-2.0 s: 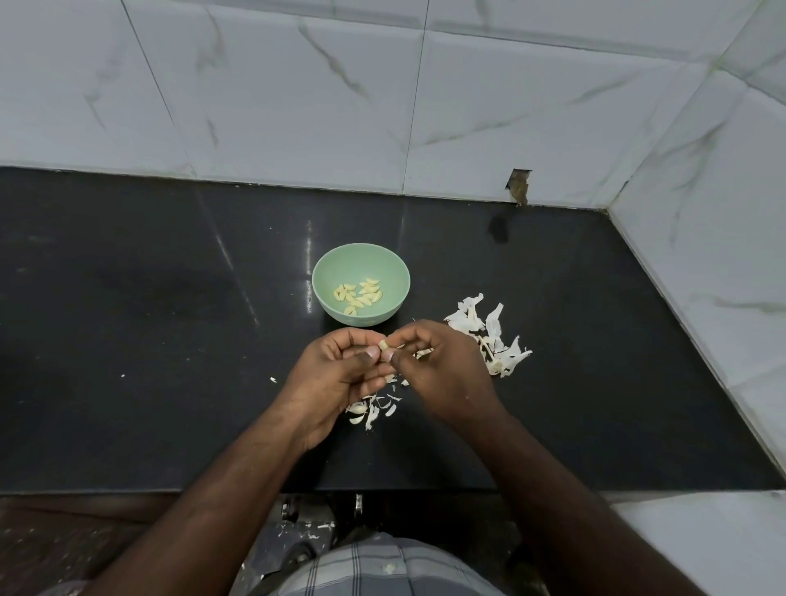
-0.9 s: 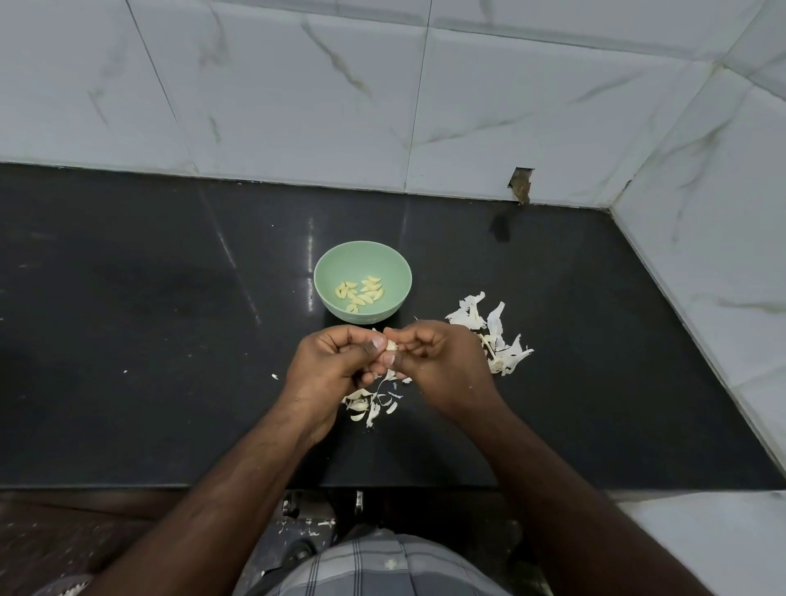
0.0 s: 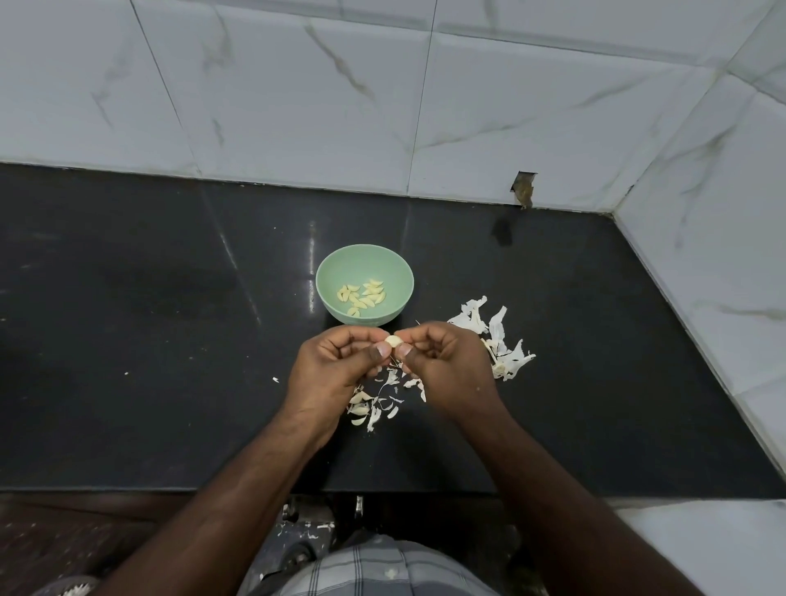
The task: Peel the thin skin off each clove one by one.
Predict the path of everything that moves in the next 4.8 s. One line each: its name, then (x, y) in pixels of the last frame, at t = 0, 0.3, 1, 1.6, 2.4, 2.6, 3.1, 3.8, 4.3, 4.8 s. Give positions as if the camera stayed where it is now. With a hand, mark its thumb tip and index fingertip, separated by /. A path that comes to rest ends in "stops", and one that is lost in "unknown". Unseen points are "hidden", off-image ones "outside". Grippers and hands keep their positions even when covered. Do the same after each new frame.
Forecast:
left hand: (391, 347)/(389, 338) (385, 344)/(388, 337) (383, 340)/(383, 335) (391, 343)/(390, 331) (387, 344)/(387, 333) (387, 342)/(384, 330) (385, 348)/(388, 334) (379, 346)/(380, 332) (382, 339)/(382, 325) (379, 337)/(378, 324)
right hand: (398, 347)/(392, 341) (389, 351)/(382, 318) (384, 355)/(392, 341) (394, 349)/(383, 342) (396, 342)/(400, 326) (394, 342)/(396, 328) (397, 339)/(398, 330) (398, 338)/(397, 316) (394, 331)/(392, 331) (393, 339)/(390, 338)

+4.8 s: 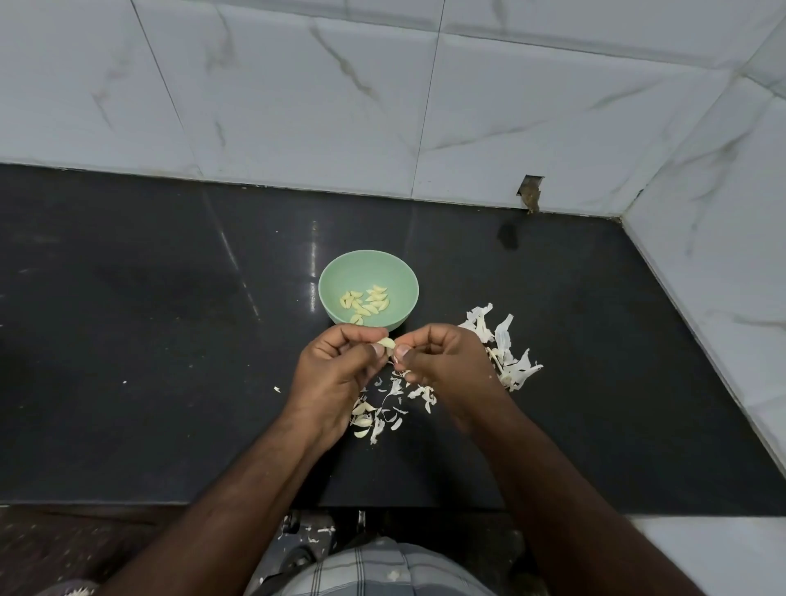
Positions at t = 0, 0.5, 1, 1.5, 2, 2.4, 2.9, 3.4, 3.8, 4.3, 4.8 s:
left hand: (383, 349)/(383, 337) (384, 345)/(381, 337) (387, 352)/(385, 339) (384, 355)/(382, 340) (390, 363)/(382, 339) (387, 358)/(385, 342) (391, 357)/(397, 354) (396, 362)/(394, 356) (387, 360)/(390, 350) (394, 361)/(397, 345) (393, 356)/(393, 339)
right hand: (398, 351)/(394, 351) (387, 355)/(382, 333) (409, 338)/(396, 332) (388, 358)/(394, 336) (399, 356)/(402, 335) (412, 344)/(409, 325) (405, 358)/(402, 354) (406, 360)/(400, 354) (404, 359)/(400, 358) (414, 357)/(414, 338) (397, 363)/(391, 336)

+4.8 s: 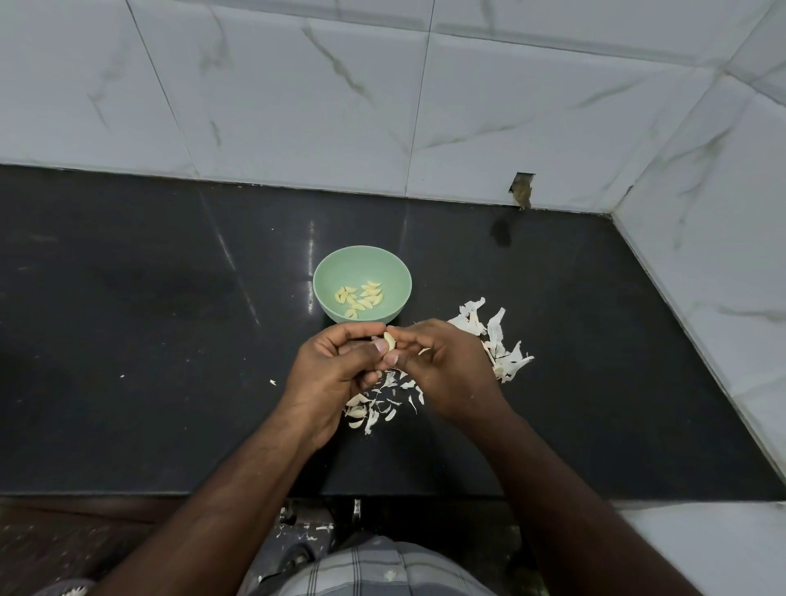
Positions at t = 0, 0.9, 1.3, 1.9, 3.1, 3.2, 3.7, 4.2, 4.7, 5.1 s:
garlic clove: (389, 340) (382, 337) (379, 337) (384, 340) (392, 346) (391, 346) (387, 345) (382, 345) (385, 349) (409, 337)
left hand: (385, 346)/(385, 330) (382, 340)/(378, 330) (374, 339)/(373, 326) (381, 345)/(381, 332) (391, 357)/(394, 335) (389, 357)/(394, 335) (383, 355)/(386, 330) (375, 351)/(381, 333) (376, 348)/(383, 345) (368, 355)/(377, 346)
right hand: (390, 353)/(384, 327) (390, 349)/(389, 344) (406, 346)/(403, 349) (387, 353)/(386, 333) (389, 358)/(398, 336) (388, 357)/(397, 338) (393, 351)/(397, 335) (403, 337)/(400, 318) (410, 344)/(393, 325) (406, 340)/(404, 332)

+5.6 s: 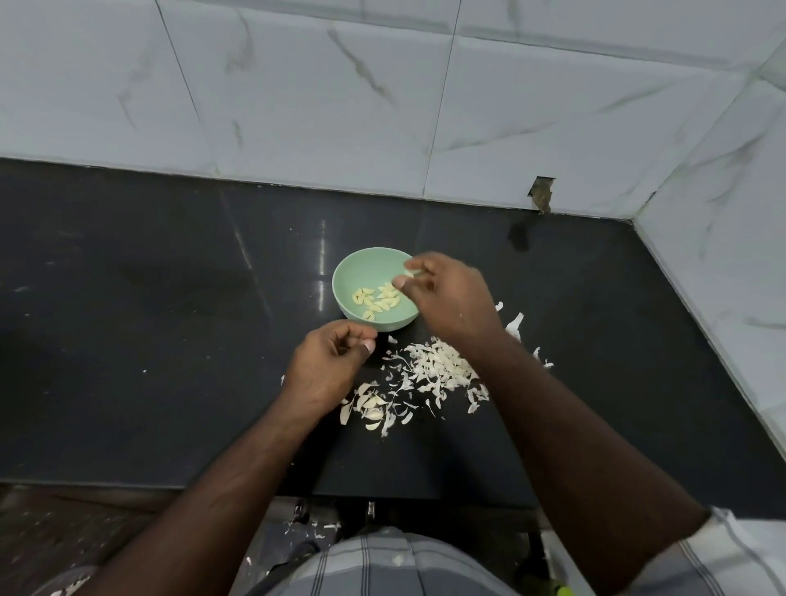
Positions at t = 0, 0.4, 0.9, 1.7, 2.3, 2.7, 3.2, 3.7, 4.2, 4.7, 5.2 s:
garlic clove: (345, 414) (345, 414) (344, 413) (383, 378) (423, 367) (427, 366) (423, 357) (416, 352) (419, 349) (421, 355) (425, 360)
left hand: (371, 340)/(376, 334) (342, 369)/(346, 360) (348, 409)/(341, 402) (380, 385)/(376, 373) (418, 364)/(425, 359) (422, 362)/(429, 368) (419, 359)/(429, 362) (411, 357)/(418, 364) (413, 351)/(418, 352) (412, 358)/(418, 363) (416, 363)/(419, 361)
right hand: (397, 277)/(403, 264) (399, 345)/(389, 342) (377, 399)/(366, 391) (379, 375)/(382, 358) (433, 371)/(424, 349) (425, 361)/(420, 343) (422, 353)/(421, 346) (422, 353)/(419, 352) (425, 346)/(422, 349) (429, 350)/(423, 339) (432, 343)/(419, 339)

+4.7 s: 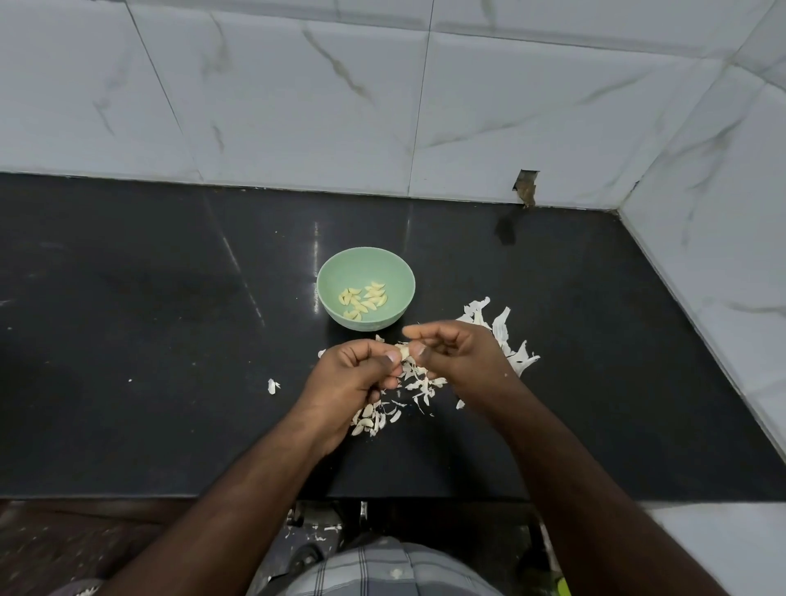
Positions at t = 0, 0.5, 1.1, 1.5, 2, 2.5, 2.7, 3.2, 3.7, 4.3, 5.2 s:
garlic clove: (403, 353) (407, 357) (405, 358) (399, 352) (389, 348) (394, 353) (395, 355) (391, 357) (401, 362) (399, 360) (388, 362)
left hand: (396, 356)/(401, 361) (399, 361)/(403, 359) (399, 363)/(404, 339) (393, 358)/(407, 345) (388, 357)/(394, 347) (389, 354)/(396, 353) (389, 358)/(395, 353) (388, 353)/(384, 371) (394, 356)/(398, 351) stops
right hand: (412, 347)/(406, 337) (415, 341)/(402, 337) (410, 348)/(406, 340) (407, 350)/(406, 341) (430, 346)/(416, 342) (403, 355)/(397, 355) (402, 357)/(402, 364) (407, 356)/(399, 356) (412, 367)/(411, 371) (402, 364)/(390, 343) (411, 358)/(418, 356)

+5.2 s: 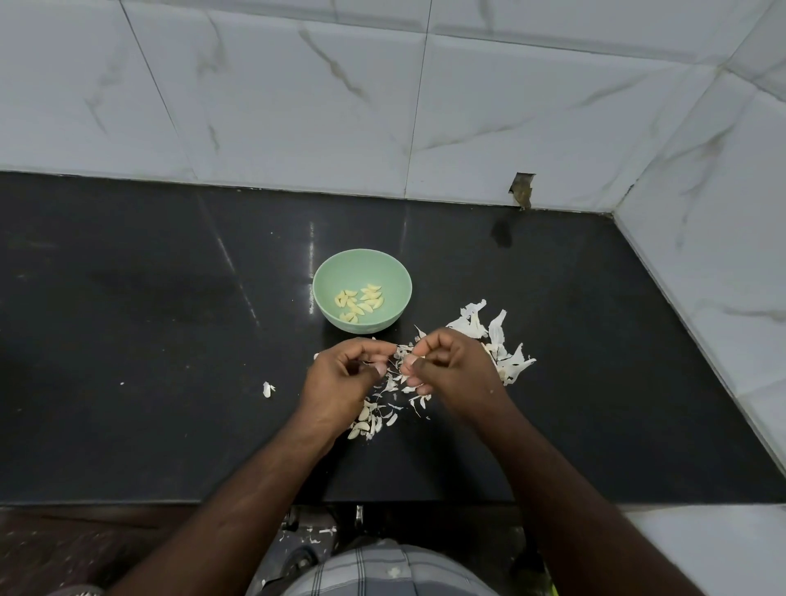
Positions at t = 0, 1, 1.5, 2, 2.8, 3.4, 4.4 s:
garlic clove: (384, 365) (392, 359) (393, 330) hidden hidden hidden hidden
garlic clove: hidden hidden hidden hidden (360, 369) (375, 367) (379, 368)
left hand: (384, 365)/(393, 351) (383, 360)/(386, 363) (348, 358)/(358, 344) (325, 396)/(329, 385) (354, 370)/(357, 372) (380, 362)/(374, 358) (377, 368)/(373, 358)
right hand: (408, 361)/(415, 359) (406, 348)/(399, 341) (401, 325)/(403, 318) (369, 358)/(354, 351) (364, 374)/(353, 363) (376, 370)/(377, 360) (372, 373)/(373, 364)

